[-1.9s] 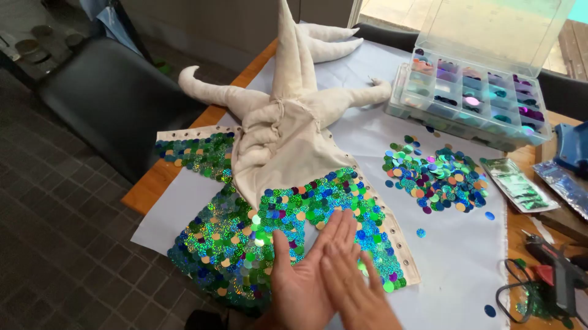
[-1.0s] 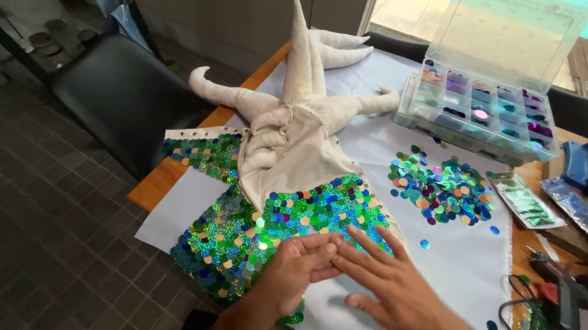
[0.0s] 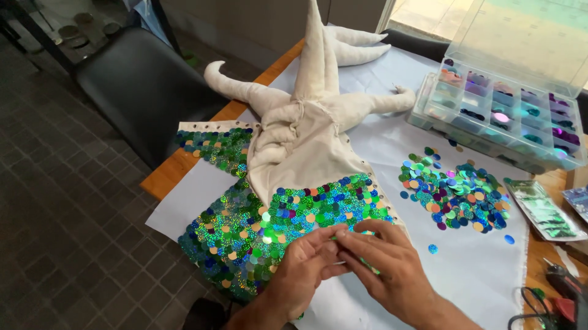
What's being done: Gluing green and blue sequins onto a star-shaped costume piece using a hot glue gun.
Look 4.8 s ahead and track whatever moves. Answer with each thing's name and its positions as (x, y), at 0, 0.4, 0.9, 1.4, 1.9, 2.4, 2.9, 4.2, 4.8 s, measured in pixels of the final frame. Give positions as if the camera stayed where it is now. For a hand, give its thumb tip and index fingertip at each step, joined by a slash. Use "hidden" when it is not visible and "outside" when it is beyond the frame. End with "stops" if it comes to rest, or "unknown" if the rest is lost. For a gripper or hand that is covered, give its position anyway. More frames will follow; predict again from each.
left hand: (336, 242)/(352, 237) (301, 234)/(300, 212) (295, 232)/(280, 205) (288, 220)/(279, 201) (287, 197)/(284, 195) (298, 205)/(298, 203) (301, 199)/(299, 199) (256, 212)/(262, 216) (306, 201)/(306, 193)
right hand: (346, 257)/(339, 235) (317, 211)/(314, 201) (286, 197)/(284, 194) (347, 160)/(343, 165) (310, 201)/(308, 196) (316, 207)/(313, 204) (320, 209)/(318, 205) (340, 186)/(339, 185) (359, 168)/(357, 171)

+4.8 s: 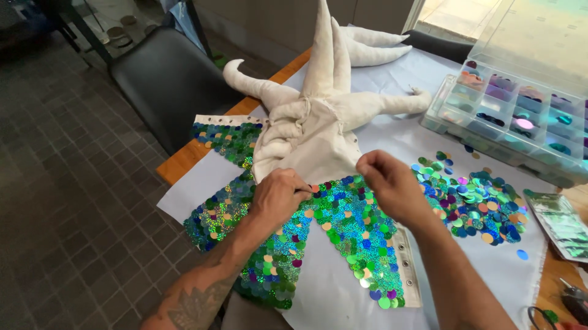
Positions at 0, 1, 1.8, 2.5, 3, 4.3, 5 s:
left hand: (309, 196)/(309, 188) (321, 244)/(316, 252) (327, 280)/(332, 277) (294, 224)/(299, 221) (295, 217)/(295, 200) (284, 242)/(283, 236) (295, 237)/(286, 204)
right hand: (361, 166)/(360, 168) (364, 193)/(361, 193) (364, 183)/(363, 186) (309, 230)/(297, 209) (320, 217)/(317, 181) (555, 175)/outside (307, 228)/(303, 196)

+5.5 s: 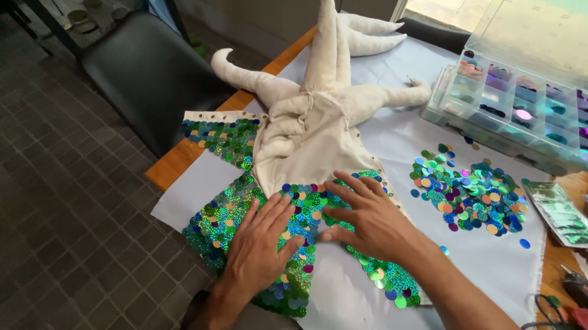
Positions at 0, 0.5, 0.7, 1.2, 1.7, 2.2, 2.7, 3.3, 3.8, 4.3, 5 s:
left hand: (303, 238)/(290, 205) (284, 232)/(279, 194) (280, 232)/(276, 190) (277, 233)/(277, 191) (275, 233)/(275, 188) (274, 233)/(273, 186) (257, 222)/(261, 192) (265, 221)/(265, 209) (255, 219)/(245, 230) (272, 225)/(268, 227) (261, 216)/(263, 231)
right hand: (321, 241)/(319, 209) (319, 262)/(317, 231) (300, 258)/(297, 210) (304, 275)/(296, 232) (297, 298)/(290, 238) (307, 298)/(290, 268) (301, 308)/(285, 274) (303, 237)/(298, 236) (288, 239)/(292, 187) (290, 247)/(297, 194) (302, 277)/(295, 222)

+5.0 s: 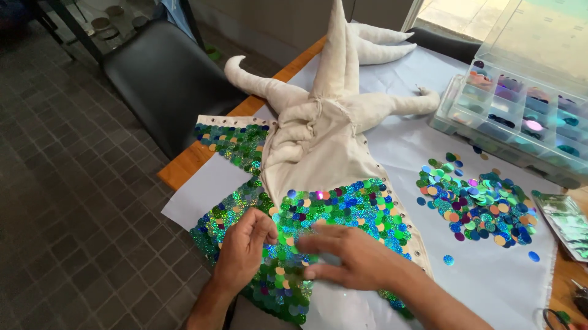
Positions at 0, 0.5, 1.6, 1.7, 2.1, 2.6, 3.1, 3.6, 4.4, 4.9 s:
left hand: (269, 218)/(270, 233) (275, 233)/(271, 233) (262, 229)/(265, 226) (260, 229)/(259, 227) (257, 229)/(259, 230) (302, 221)/(312, 208) (342, 248)/(338, 206) (341, 248)/(336, 202) (366, 268)/(362, 223) (304, 223)/(301, 202)
right hand: (307, 279)/(302, 225) (322, 317)/(298, 266) (295, 283)/(294, 226) (290, 286)/(289, 229) (285, 324)/(268, 295) (327, 311)/(315, 253) (359, 296)/(365, 240) (355, 223)/(376, 184) (382, 202)/(389, 175) (343, 210)/(351, 181)

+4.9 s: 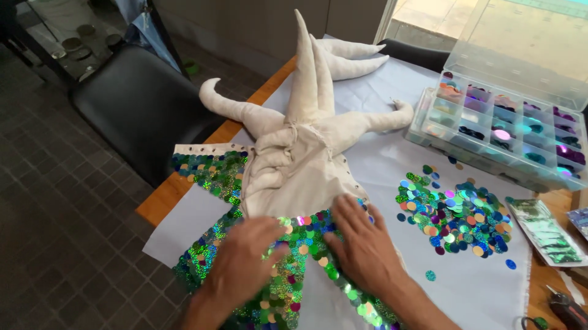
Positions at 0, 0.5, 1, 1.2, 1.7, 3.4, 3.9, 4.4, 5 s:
black hot glue gun: (569, 311) hidden hidden hidden hidden hidden hidden (520, 289) (434, 272)
left hand: (288, 257)/(285, 233) (263, 205)/(240, 191) (250, 200)/(238, 200) (251, 200)/(238, 200) (250, 199)/(236, 197) (259, 225)/(254, 222) (264, 213)/(247, 194) (252, 202)/(251, 197) (250, 209)/(258, 204)
right hand: (328, 238)/(335, 206) (311, 260)/(313, 216) (309, 256)/(315, 213) (286, 260)/(291, 216) (263, 259)/(272, 212) unknown

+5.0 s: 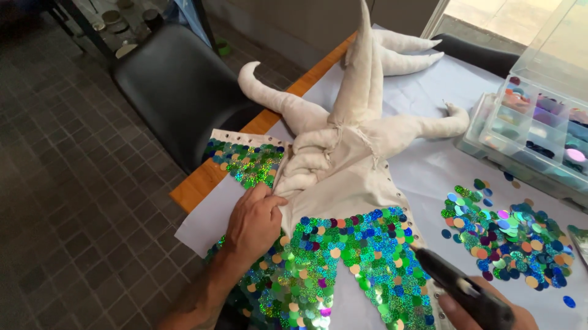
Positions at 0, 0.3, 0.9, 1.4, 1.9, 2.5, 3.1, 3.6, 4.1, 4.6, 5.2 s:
black hot glue gun: (466, 291) (495, 305) (506, 318) (444, 288) (450, 261) (444, 266) (413, 185) (419, 190) (420, 189) (418, 181) (522, 285)
left hand: (274, 207)/(283, 203) (284, 215)/(279, 206) (281, 195)/(277, 185) (287, 185)/(278, 175) (312, 185)/(301, 153) (308, 189)/(300, 156) (325, 191)/(310, 180) (301, 177)/(297, 176) (366, 178)/(351, 167) (371, 178)/(360, 164) (358, 229)/(390, 212)
right hand: (449, 296)/(456, 284) (468, 309)/(475, 297) (486, 322)/(500, 308) (428, 300)/(427, 282) (428, 273)/(452, 257) (433, 282)/(455, 267) (403, 204)/(422, 192) (411, 206)/(426, 197) (403, 205)/(426, 193) (402, 199)/(424, 187) (489, 279)/(492, 270)

